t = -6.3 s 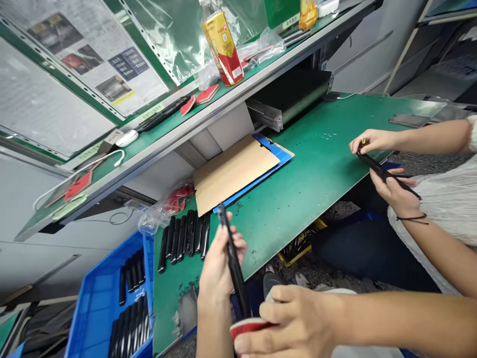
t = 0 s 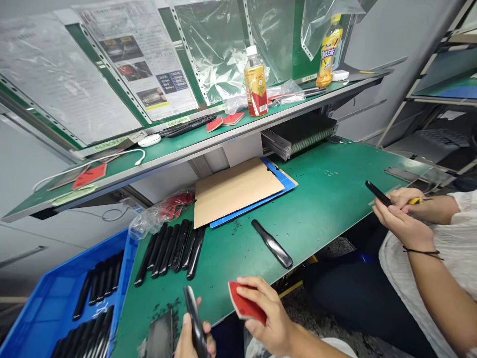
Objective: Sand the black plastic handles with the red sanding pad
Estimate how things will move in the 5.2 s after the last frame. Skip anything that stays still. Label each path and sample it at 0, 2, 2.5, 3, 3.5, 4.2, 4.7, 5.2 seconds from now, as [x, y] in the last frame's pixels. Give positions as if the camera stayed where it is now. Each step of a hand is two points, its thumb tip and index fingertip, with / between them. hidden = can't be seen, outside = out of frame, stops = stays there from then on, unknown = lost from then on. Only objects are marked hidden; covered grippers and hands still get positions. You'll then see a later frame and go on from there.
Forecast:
red sanding pad: [246, 302] [244, 339] [251, 299] [255, 276] [247, 325] [249, 276] [239, 280] [226, 246]
black plastic handle: [196, 323] hidden hidden [218, 317] [215, 318] [200, 318] [203, 328] [202, 332]
right hand: [246, 325]/[237, 290] [255, 329]/[229, 317] unknown

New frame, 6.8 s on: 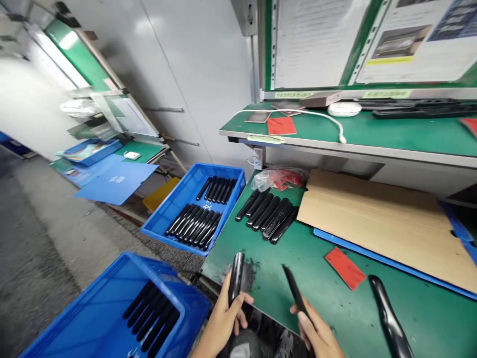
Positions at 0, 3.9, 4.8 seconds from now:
black plastic handle: [236, 283] hidden [195, 189]
black plastic handle: [298, 300] [201, 188] [201, 188]
black plastic handle: [247, 205] [247, 205] [237, 223]
black plastic handle: [285, 226] [285, 226] [287, 238]

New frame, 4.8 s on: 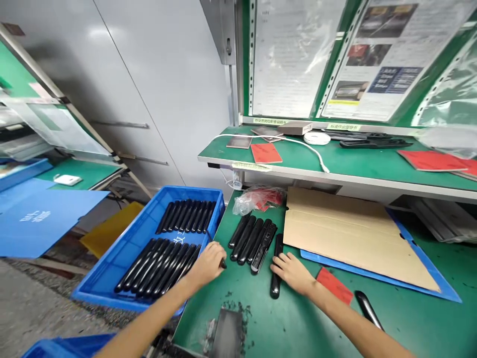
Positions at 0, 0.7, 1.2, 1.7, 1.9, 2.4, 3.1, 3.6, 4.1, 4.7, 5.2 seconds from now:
black plastic handle: [221, 262] outside outside outside outside outside [208, 352] outside outside outside hidden
black plastic handle: [277, 266] [292, 295] [314, 303] [286, 346] [281, 352] outside outside [273, 305] [250, 345] [262, 332] [270, 316]
left hand: [221, 260]/[226, 264] outside outside outside outside unknown
right hand: [277, 272]/[273, 267] [297, 302]/[292, 309] [300, 322]/[296, 325] outside outside outside outside/[260, 345] [265, 330]/[261, 295] [283, 347]/[248, 340] [260, 335]/[249, 329] [263, 353]/[262, 317]

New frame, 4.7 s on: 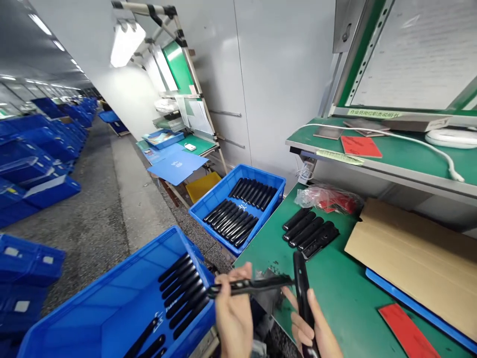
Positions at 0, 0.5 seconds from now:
black plastic handle: [304, 303] [319, 300]
right hand: [309, 295]/[297, 289] [311, 306]/[310, 290]

